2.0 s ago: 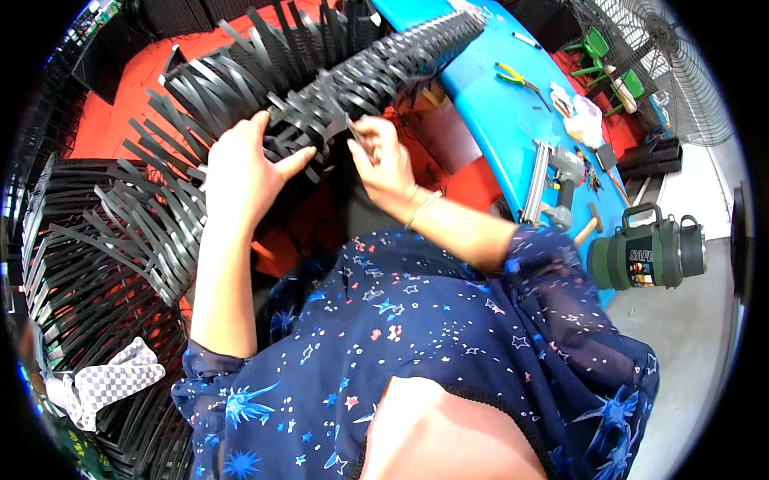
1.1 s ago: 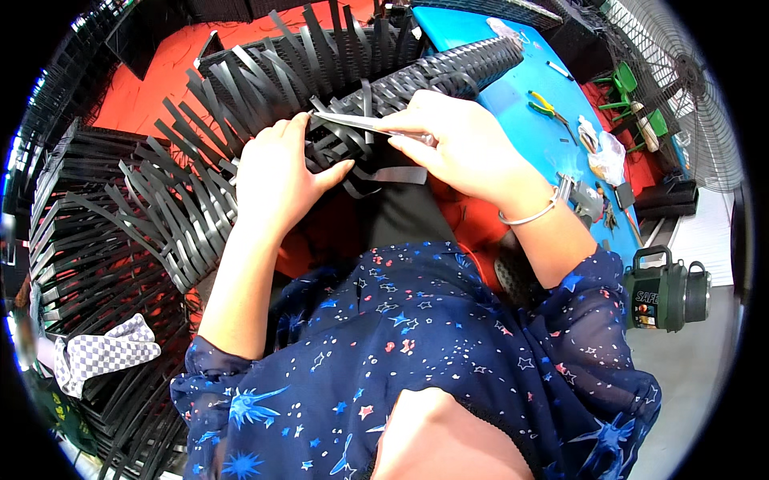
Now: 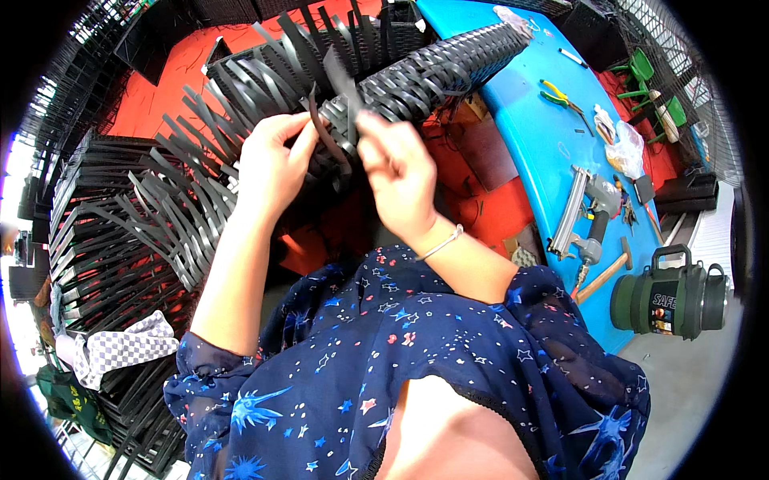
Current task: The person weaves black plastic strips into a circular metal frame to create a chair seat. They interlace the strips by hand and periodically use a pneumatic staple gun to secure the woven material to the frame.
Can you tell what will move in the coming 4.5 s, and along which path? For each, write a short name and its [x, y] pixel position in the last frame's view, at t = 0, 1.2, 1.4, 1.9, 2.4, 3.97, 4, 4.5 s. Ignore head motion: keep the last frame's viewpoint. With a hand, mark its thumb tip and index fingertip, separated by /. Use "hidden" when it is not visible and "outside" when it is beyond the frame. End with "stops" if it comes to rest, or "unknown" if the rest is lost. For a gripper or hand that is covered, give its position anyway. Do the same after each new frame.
long metal weaving tool: [346, 91] [346, 122] [341, 122] [334, 113] [509, 88] hidden hidden [554, 145]
long black plastic strip: [324, 130] [294, 127] [283, 119] [301, 128] [292, 129] [298, 196] [287, 189] [260, 171]
left hand: [316, 124]/[313, 118] [303, 103]/[298, 100] [297, 101]/[295, 99] [304, 108]/[307, 108] [292, 108]/[281, 85] [298, 208]/[314, 185] [292, 202]/[307, 180] [281, 137]/[280, 120]
right hand: [357, 142]/[355, 105] [373, 154]/[354, 129] [373, 156]/[352, 131] [351, 139]/[338, 111] [502, 136]/[511, 105] [523, 126]/[525, 109] [517, 125]/[519, 107] [370, 206]/[367, 192]

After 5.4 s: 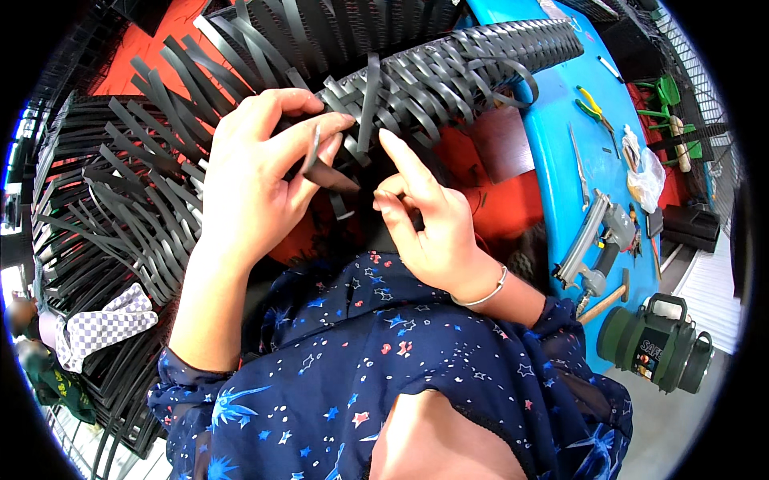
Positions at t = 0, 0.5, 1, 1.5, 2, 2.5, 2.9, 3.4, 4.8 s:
long black plastic strip: [322, 172] [276, 143] [308, 118] [296, 116] [298, 126] [315, 116] [304, 115] [272, 94] [241, 104]
short black plastic strip: hidden hidden hidden [369, 131] [354, 144] [394, 129] [375, 133] [368, 123] [362, 128]
left hand: [321, 140]/[333, 117] [324, 134]/[327, 116] [323, 124]/[332, 108] [319, 123]/[328, 109] [325, 129]/[330, 113] [323, 135]/[328, 113] [322, 131]/[328, 111] [321, 107]/[324, 88] [320, 109]/[313, 100]
right hand: [382, 197]/[382, 134] [372, 184]/[378, 119] [374, 151]/[372, 112] [377, 164]/[379, 133] [363, 171]/[364, 155] [392, 152]/[366, 152] [383, 147]/[371, 173] [374, 135]/[359, 141] [370, 143]/[356, 141]

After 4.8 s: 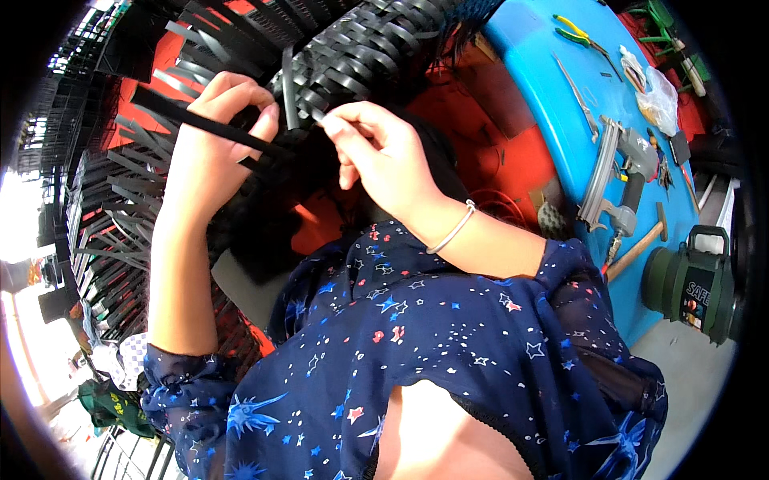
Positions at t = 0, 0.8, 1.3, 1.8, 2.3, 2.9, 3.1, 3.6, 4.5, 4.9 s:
long black plastic strip: [214, 127] [204, 119] [194, 113] [207, 218] [341, 211] [327, 223] [330, 222] [319, 225] [319, 225] [271, 120]
left hand: [273, 111]/[265, 105] [275, 98]/[281, 90] [251, 62]/[247, 54] [254, 101]/[246, 74] [289, 132]/[272, 114] [276, 108]/[258, 88] [274, 114]/[260, 94] [273, 106]/[275, 97] [288, 109]/[277, 105] [264, 95]/[261, 90]
right hand: [325, 126]/[318, 128] [311, 123]/[308, 126] [317, 166]/[323, 119] [311, 209]/[285, 175] [358, 218]/[322, 202] [348, 262]/[307, 212] [329, 261]/[304, 207] [312, 136]/[310, 110] [303, 117]/[295, 94] [305, 103]/[296, 88]

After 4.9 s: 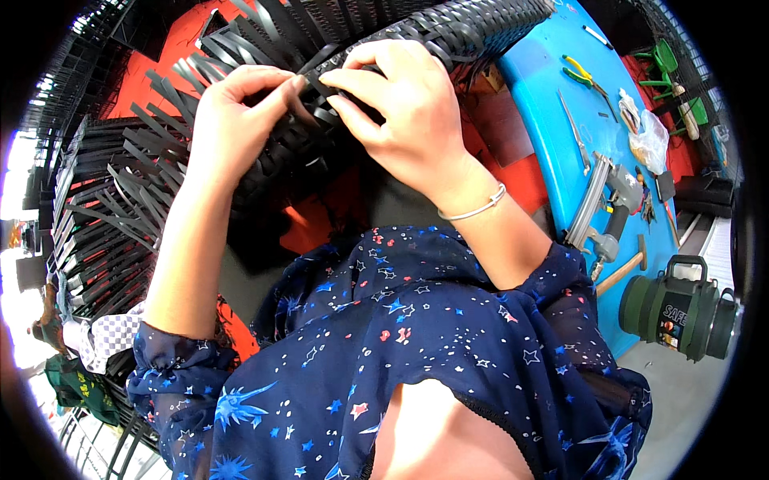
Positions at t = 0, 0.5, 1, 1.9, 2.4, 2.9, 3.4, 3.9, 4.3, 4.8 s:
long black plastic strip: [303, 110] [284, 112] [284, 112] [284, 112] [284, 112] [284, 112] [284, 112] [371, 230] [376, 233] [376, 242]
left hand: [296, 85]/[290, 81] [302, 134]/[295, 103] [297, 115]/[290, 96] [289, 104]/[276, 100] [286, 104]/[278, 96] [285, 100]/[280, 94] [265, 137]/[280, 103] [338, 247]/[369, 217] stops
right hand: [340, 101]/[336, 84] [350, 119]/[339, 103] [350, 113]/[325, 96] [356, 126]/[323, 107] [351, 125]/[318, 108] [354, 133]/[315, 115] [351, 147]/[332, 106] [384, 202]/[374, 192] [373, 150]/[363, 127] [328, 134]/[333, 117]

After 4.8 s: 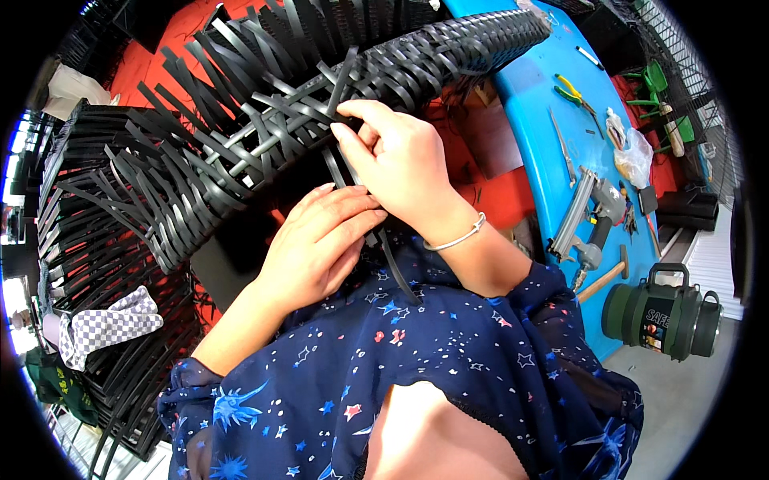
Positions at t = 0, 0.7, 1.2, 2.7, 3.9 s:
long black plastic strip: [382, 238] [304, 95] stops
short black plastic strip: [341, 119] [354, 132] [346, 137] [339, 131] [278, 84]
left hand: [344, 242]/[378, 212] [317, 173]/[323, 144] [310, 98]/[298, 97] [310, 95]/[299, 96] [280, 49]/[271, 46]
right hand: [339, 130]/[345, 114] [362, 166]/[362, 168] [360, 166]/[360, 175] [345, 147]/[344, 153] [344, 198]/[319, 179]

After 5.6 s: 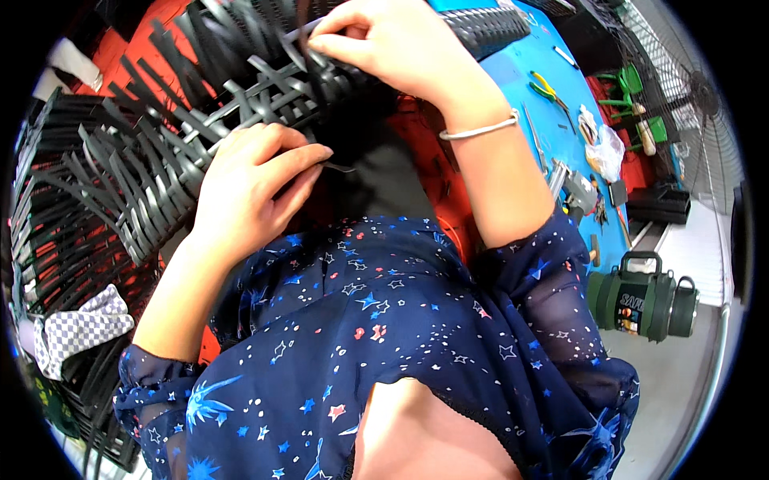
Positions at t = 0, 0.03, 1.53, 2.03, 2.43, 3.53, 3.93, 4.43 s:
long black plastic strip: [305, 54] [297, 43] [334, 212] [327, 209] [343, 178] [333, 114] [313, 128] [308, 117]
left hand: [309, 171]/[320, 153] [310, 171]/[319, 154] [254, 95]/[230, 72] [252, 92]/[248, 69] [262, 91]/[257, 69] [262, 94]/[261, 70] [268, 91]/[263, 71] [256, 92]/[261, 71]
right hand: [317, 46]/[322, 42] [316, 48]/[322, 43] [308, 188]/[309, 184] [320, 191]/[304, 179] [328, 169]/[309, 155] [343, 159]/[349, 166] [320, 163]/[328, 181] [308, 143]/[308, 143]

